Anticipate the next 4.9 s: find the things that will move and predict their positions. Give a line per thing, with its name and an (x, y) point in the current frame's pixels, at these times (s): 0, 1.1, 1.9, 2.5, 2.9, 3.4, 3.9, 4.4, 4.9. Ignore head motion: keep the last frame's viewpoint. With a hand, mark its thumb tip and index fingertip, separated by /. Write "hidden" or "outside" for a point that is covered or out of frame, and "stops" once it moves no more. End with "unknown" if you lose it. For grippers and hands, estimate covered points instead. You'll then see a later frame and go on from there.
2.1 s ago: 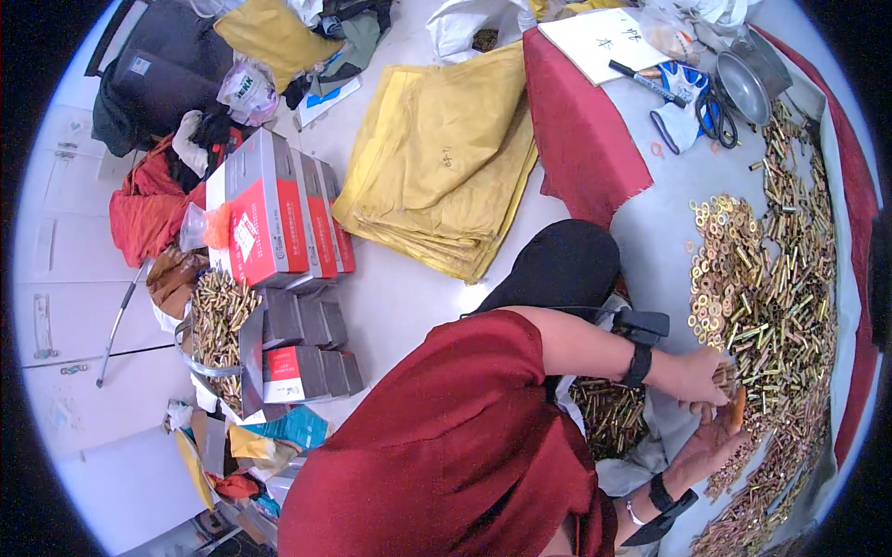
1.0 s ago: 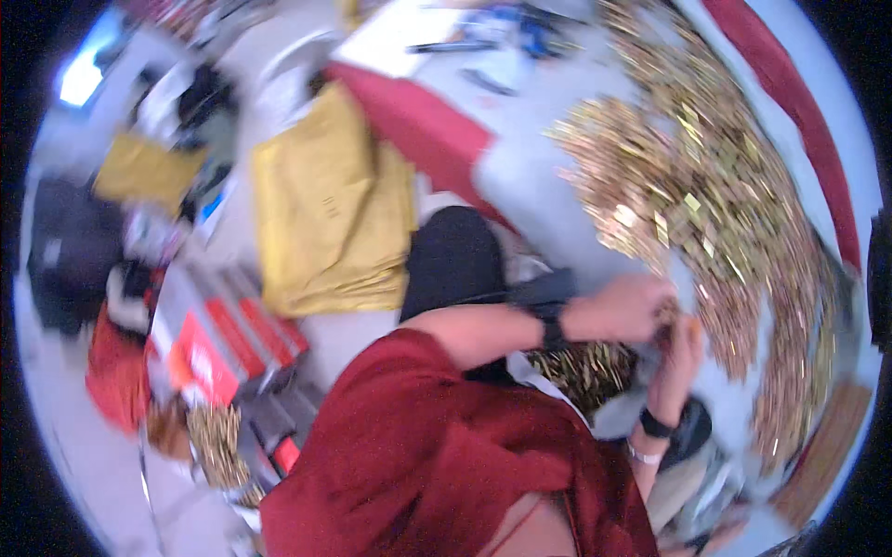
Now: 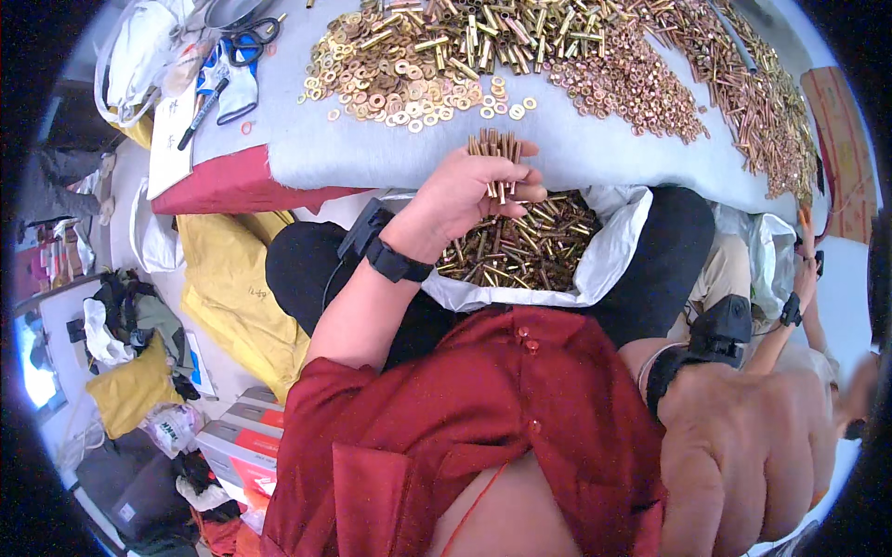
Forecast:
bunch of brass-coloured bolts: (495, 153) (476, 125) (470, 113) (498, 131) (367, 98) (318, 289) (376, 285) (365, 281) (367, 277)
brass anchor sleeve: hidden hidden hidden (535, 139) (398, 79) hidden hidden hidden hidden
left hand: (525, 164)/(530, 153) (508, 126)/(511, 126) (500, 111)/(500, 111) (531, 142)/(528, 140) (372, 101)/(382, 85) (321, 281)/(325, 276) (381, 275)/(385, 272) (370, 269)/(376, 266) (375, 267)/(377, 263)
right hand: (813, 476)/(771, 484) (830, 317)/(788, 351) (544, 79)/(541, 57) (550, 158)/(536, 126) (593, 176)/(589, 149) (637, 187)/(629, 163) (584, 173)/(574, 152) (595, 176)/(584, 154) (599, 173)/(589, 149)

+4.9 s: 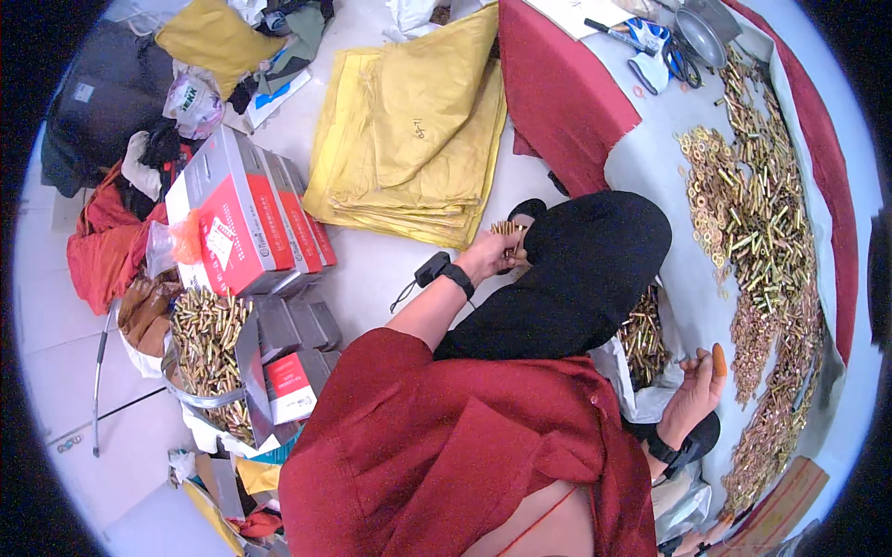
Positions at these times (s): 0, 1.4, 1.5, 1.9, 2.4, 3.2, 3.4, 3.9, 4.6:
bunch of brass-coloured bolts: (505, 230) (702, 279) (704, 292) (713, 263) (704, 259) (698, 281) stops
brass anchor sleeve: hidden (706, 300) (717, 310) (723, 278) (717, 273) (709, 295) stops
left hand: (519, 232)/(522, 232) (712, 295)/(704, 305) (713, 307)/(705, 316) (720, 284)/(715, 285) (715, 277)/(709, 277) (702, 300)/(700, 289) (699, 300)/(699, 290) (708, 300)/(705, 293) (710, 296)/(707, 294)
right hand: (709, 359)/(714, 344) (696, 321)/(738, 313) (699, 321)/(740, 317) (718, 328)/(727, 326) (724, 291)/(726, 300) (717, 313)/(724, 304) (715, 311)/(721, 303) (745, 313)/(726, 294) (744, 336)/(727, 306)

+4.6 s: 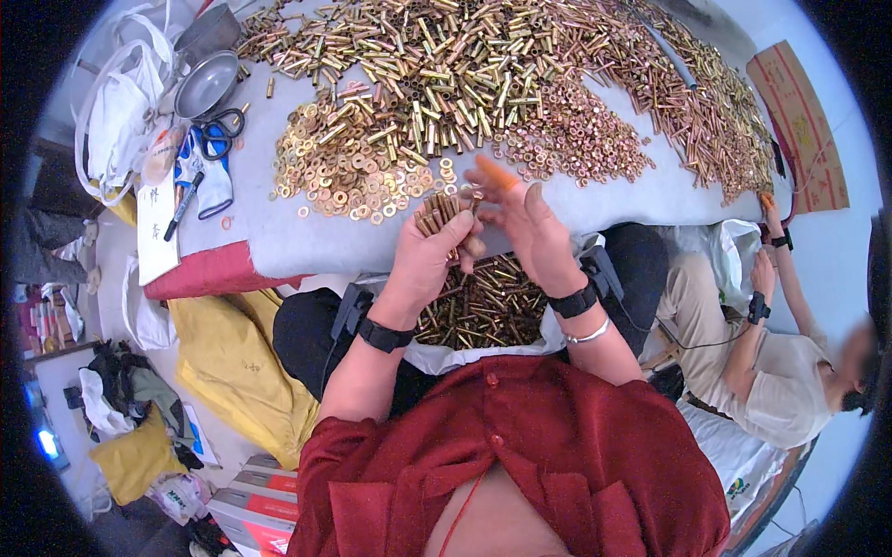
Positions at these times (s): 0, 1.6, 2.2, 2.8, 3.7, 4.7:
brass anchor sleeve: hidden (498, 151) (472, 214) (464, 209) (463, 195) (456, 196)
left hand: (464, 214)/(466, 207) (461, 214)/(463, 210) (477, 222)/(477, 222) (465, 218)/(465, 211) (456, 210)/(453, 205) (452, 206)/(453, 200)
right hand: (542, 175)/(491, 186) (498, 156)/(500, 148) (489, 215)/(485, 202) (478, 201)/(478, 198) (484, 178)/(494, 176) (555, 171)/(485, 184)

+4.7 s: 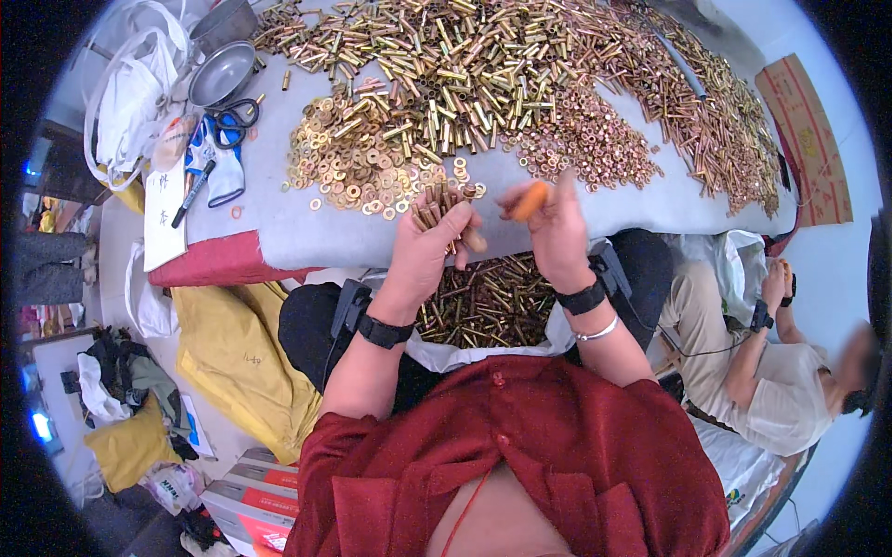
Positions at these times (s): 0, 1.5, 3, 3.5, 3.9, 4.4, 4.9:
bunch of brass-coloured bolts: (436, 207) (469, 201) (451, 223) (448, 221) (452, 220) (439, 210) (442, 213)
brass anchor sleeve: hidden hidden hidden (478, 219) (483, 218) (473, 199) (475, 202)
left hand: (463, 205)/(464, 199) (490, 207)/(491, 207) (482, 226)/(478, 226) (479, 226)/(474, 220) (485, 226)/(481, 220) (471, 212)/(463, 205) (472, 215)/(465, 208)
right hand: (564, 175)/(495, 185) (515, 134)/(520, 125) (492, 191)/(497, 173) (487, 209)/(488, 207) (498, 214)/(497, 206) (510, 145)/(513, 138) (495, 197)/(485, 184)

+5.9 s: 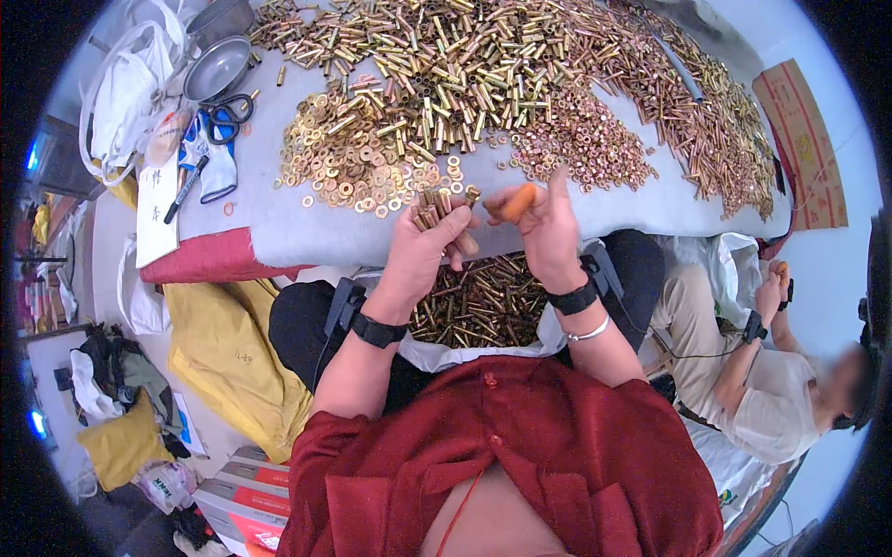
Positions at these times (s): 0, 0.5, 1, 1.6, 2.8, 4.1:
bunch of brass-coloured bolts: (433, 210) (427, 210) (448, 223) (439, 220) (425, 210) (440, 214)
left hand: (464, 210)/(460, 202) (459, 208)/(459, 199) (478, 233)/(469, 224) (469, 217)/(471, 218) (454, 208)/(447, 204) (465, 218)/(457, 210)
right hand: (560, 172)/(489, 184) (544, 176)/(493, 185) (479, 138)/(491, 115) (490, 229)/(476, 210) (494, 160)/(492, 149) (477, 209)/(484, 201)

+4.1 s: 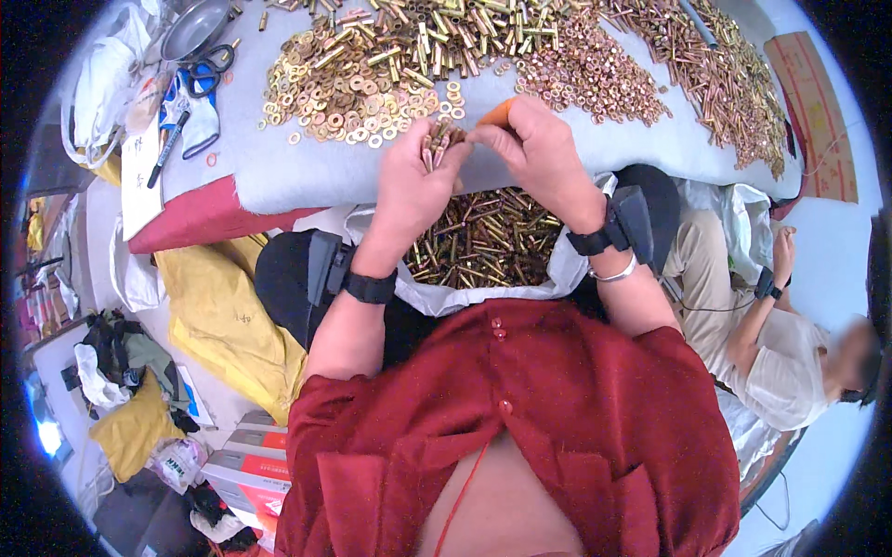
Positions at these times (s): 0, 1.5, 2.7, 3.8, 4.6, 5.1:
brass anchor sleeve: hidden (494, 102) (458, 135) (462, 135) (478, 143) (483, 145)
left hand: (466, 148)/(457, 140) (466, 149)/(463, 143) (457, 141)/(457, 144) (461, 142)/(456, 143) (473, 154)/(462, 147) (478, 152)/(473, 148)
right hand: (480, 136)/(486, 129) (493, 109)/(494, 90) (473, 132)/(475, 127) (479, 130)/(477, 119) (499, 143)/(488, 128) (501, 144)/(490, 128)

